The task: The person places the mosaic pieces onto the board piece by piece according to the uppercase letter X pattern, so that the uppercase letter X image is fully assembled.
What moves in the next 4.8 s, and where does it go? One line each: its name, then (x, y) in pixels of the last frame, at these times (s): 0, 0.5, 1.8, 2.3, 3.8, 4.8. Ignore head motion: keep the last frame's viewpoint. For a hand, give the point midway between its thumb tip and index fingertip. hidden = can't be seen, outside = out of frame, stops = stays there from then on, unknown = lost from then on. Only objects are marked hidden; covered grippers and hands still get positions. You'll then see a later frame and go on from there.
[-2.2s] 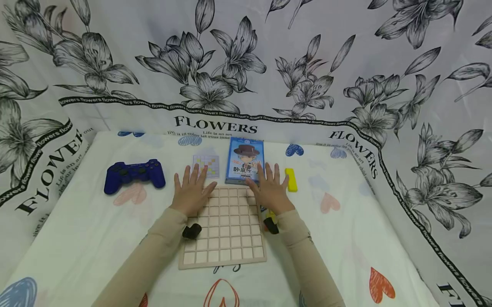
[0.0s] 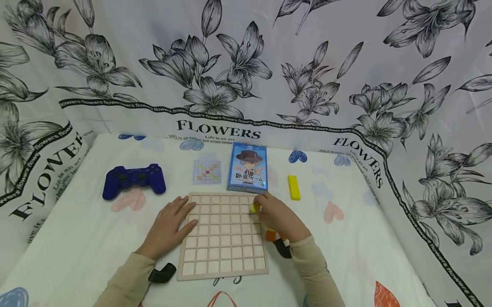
yellow square tile: (255, 207) (213, 206) (205, 208) stops
red square tile: hidden (302, 254) (302, 254) hidden (303, 240) (250, 210)
right hand: (250, 211) (210, 209) (222, 214) (287, 244) (299, 248) (245, 217)

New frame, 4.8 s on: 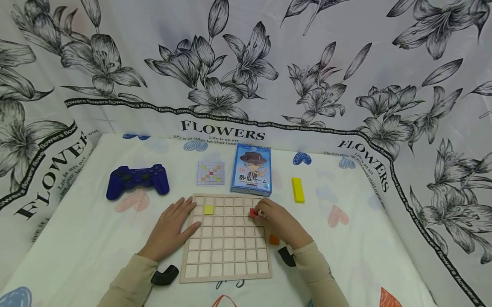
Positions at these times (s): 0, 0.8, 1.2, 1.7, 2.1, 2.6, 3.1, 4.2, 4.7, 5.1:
yellow square tile: (301, 248) (301, 248) (301, 248) (301, 248) (301, 248) (301, 248) (299, 242) (228, 219) (218, 220) (217, 220)
right hand: (249, 219) (245, 215) (244, 215) (273, 227) (296, 251) (295, 255) (295, 246) (225, 223) (213, 223) (212, 223)

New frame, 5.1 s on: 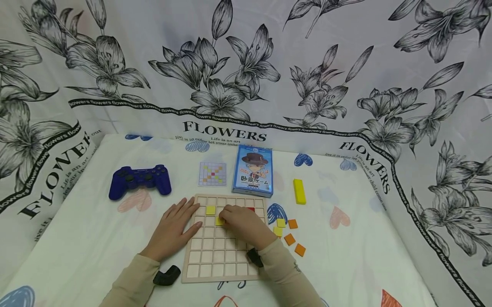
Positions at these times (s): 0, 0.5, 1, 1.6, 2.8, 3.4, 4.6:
orange square tile: (300, 250) (300, 250) (300, 249) (300, 249) (250, 222) (241, 221) (240, 221)
right hand: (214, 223) (217, 225) (282, 244) (293, 256) (246, 227) (237, 225) (266, 224)

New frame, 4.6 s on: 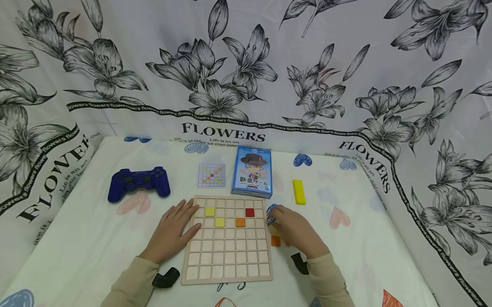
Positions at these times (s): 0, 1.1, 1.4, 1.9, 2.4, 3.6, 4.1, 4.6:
orange square tile: hidden (292, 224) (284, 221) (254, 222) (234, 232) (229, 233) stops
right hand: (265, 224) (287, 228) (280, 225) (251, 229) (230, 238) (224, 237) (259, 225) (277, 227)

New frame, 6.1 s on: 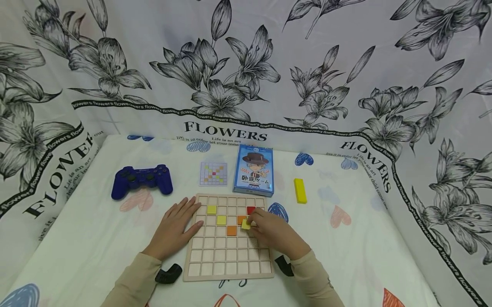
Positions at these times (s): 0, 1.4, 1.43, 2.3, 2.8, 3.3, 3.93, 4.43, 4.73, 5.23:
yellow square tile: (246, 224) (220, 242) stops
orange square tile: (291, 238) (291, 238) (291, 238) (291, 238) (291, 238) (277, 234) (245, 242) stops
right hand: (243, 230) (216, 246) (216, 246) (284, 242) (286, 242) (274, 240) (242, 247) (237, 247) (237, 246) (250, 240)

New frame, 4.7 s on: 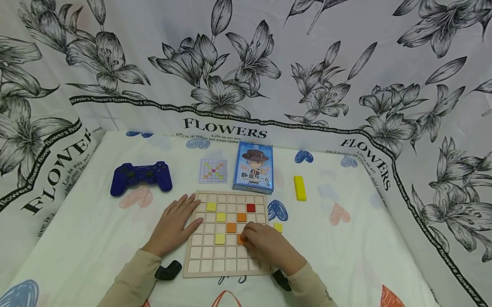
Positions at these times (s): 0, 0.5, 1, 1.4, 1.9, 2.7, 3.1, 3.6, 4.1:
yellow square tile: (278, 227) (278, 227) (277, 226) (277, 227) (277, 227) (239, 235) (213, 249) (207, 252) (207, 252)
right hand: (236, 244) (250, 237) (273, 231) (273, 231) (273, 232) (235, 242) (209, 255) (202, 256) (209, 251)

